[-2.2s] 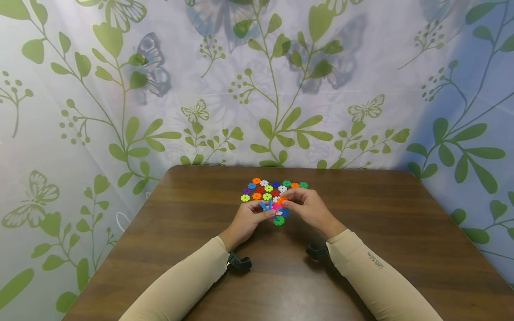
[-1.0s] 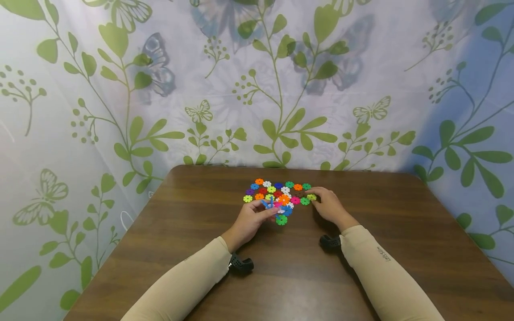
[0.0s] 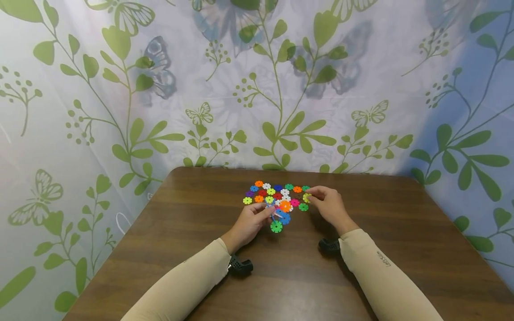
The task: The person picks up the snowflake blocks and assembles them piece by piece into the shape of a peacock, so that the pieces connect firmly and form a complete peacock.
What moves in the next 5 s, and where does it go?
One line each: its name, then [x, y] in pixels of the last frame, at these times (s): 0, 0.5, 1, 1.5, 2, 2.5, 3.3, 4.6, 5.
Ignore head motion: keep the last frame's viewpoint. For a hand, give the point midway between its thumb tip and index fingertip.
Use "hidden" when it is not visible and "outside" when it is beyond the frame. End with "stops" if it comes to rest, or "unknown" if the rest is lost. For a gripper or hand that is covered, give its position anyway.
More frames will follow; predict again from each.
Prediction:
yellow snowflake block: [307, 198] [288, 198] [283, 204] [284, 206] [283, 202] [281, 198] [281, 198] [288, 209] [288, 209]
teal green snowflake block: [306, 188] [306, 188] [306, 188] [306, 188] [306, 188] [306, 188] [306, 189] [288, 193] [278, 200]
right hand: [311, 195] [294, 195] [288, 202] [288, 204] [289, 200] [318, 187] [309, 189] [292, 189] [282, 196]

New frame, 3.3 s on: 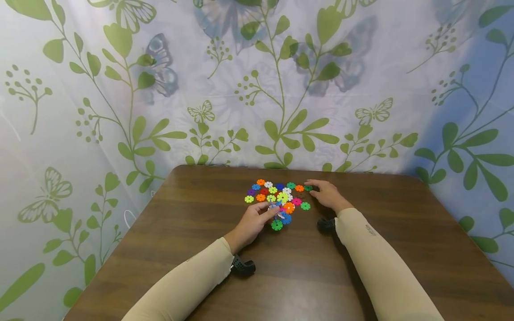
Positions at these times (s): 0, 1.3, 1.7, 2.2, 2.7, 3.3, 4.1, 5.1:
multicolored snowflake block assembly: [280, 212] [279, 218] [279, 218] [279, 220] [280, 220] [281, 221] [279, 212] [271, 200]
yellow snowflake block: [283, 197] [289, 208] [289, 209] [291, 211] [290, 212] [291, 213] [286, 201] [271, 188]
teal green snowflake block: [308, 188] [289, 192] [280, 199] [278, 204] [277, 203] [275, 206] [275, 195] [260, 191]
left hand: [283, 210] [286, 212] [286, 213] [287, 215] [287, 215] [287, 218] [282, 209] [273, 200]
right hand: [311, 188] [293, 188] [284, 195] [283, 198] [281, 201] [283, 204] [288, 188] [308, 208]

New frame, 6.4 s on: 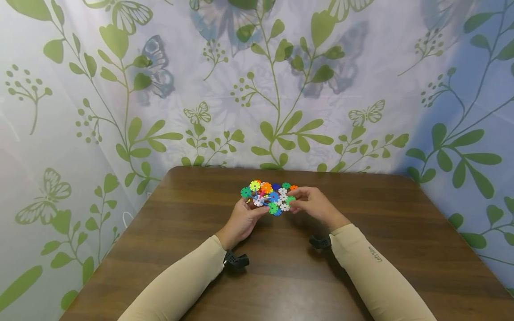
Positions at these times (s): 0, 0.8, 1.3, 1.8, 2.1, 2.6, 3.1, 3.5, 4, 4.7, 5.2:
yellow snowflake block: [255, 185] [249, 189] [246, 189] stops
teal green snowflake block: [246, 193] [242, 197] [239, 198] stops
light green snowflake block: [290, 201] [281, 203] [281, 204] [278, 203] [277, 204] [277, 204] [276, 203] [276, 203] [277, 204] [278, 206] [273, 204]
right hand: [292, 201] [285, 205] [285, 207] [282, 205] [281, 204] [280, 205] [280, 206] [281, 205] [281, 206] [280, 207] [294, 201]

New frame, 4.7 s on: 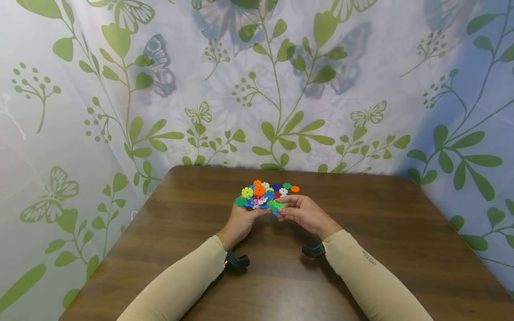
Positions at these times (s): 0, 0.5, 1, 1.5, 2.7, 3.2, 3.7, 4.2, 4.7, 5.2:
white snowflake block: hidden [285, 207] [286, 210] [291, 217] [279, 203] [278, 206] [277, 209] [277, 208] [275, 208] [273, 206]
right hand: [281, 207] [295, 201] [292, 216] [293, 218] [285, 209] [284, 208] [282, 210] [282, 209] [287, 205] [284, 224]

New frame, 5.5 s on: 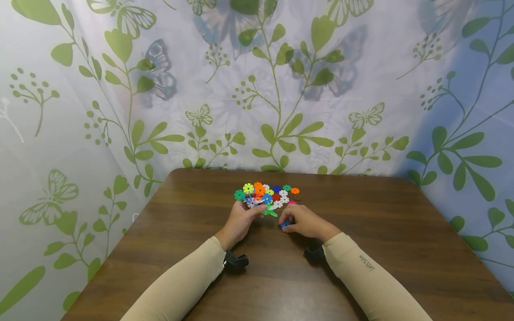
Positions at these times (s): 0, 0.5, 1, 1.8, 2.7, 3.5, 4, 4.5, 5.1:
blue snowflake block: [285, 223] [281, 204] [271, 203] [268, 204] [270, 204] [271, 204] stops
green snowflake block: hidden hidden hidden hidden hidden hidden [274, 224] [278, 220] [282, 199]
right hand: [286, 228] [285, 205] [279, 203] [277, 207] [277, 204] [277, 221] [279, 225] [282, 221] [285, 199]

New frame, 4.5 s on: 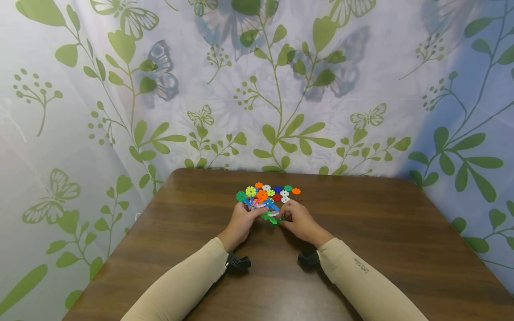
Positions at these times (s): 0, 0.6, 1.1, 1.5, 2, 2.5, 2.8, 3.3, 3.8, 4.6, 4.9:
green snowflake block: [279, 220] [283, 199] [278, 205] [277, 206] [276, 208] [275, 204] [273, 201] [272, 205] [273, 207] hidden hidden
white snowflake block: [279, 214] [279, 214] [279, 214] [279, 214] [279, 214] [279, 214] [280, 216] [285, 220] [279, 199] [273, 206] [274, 208]
right hand: [283, 222] [286, 200] [282, 204] [281, 204] [281, 206] [283, 201] [285, 213] [286, 222] [284, 203] [279, 207] [279, 208]

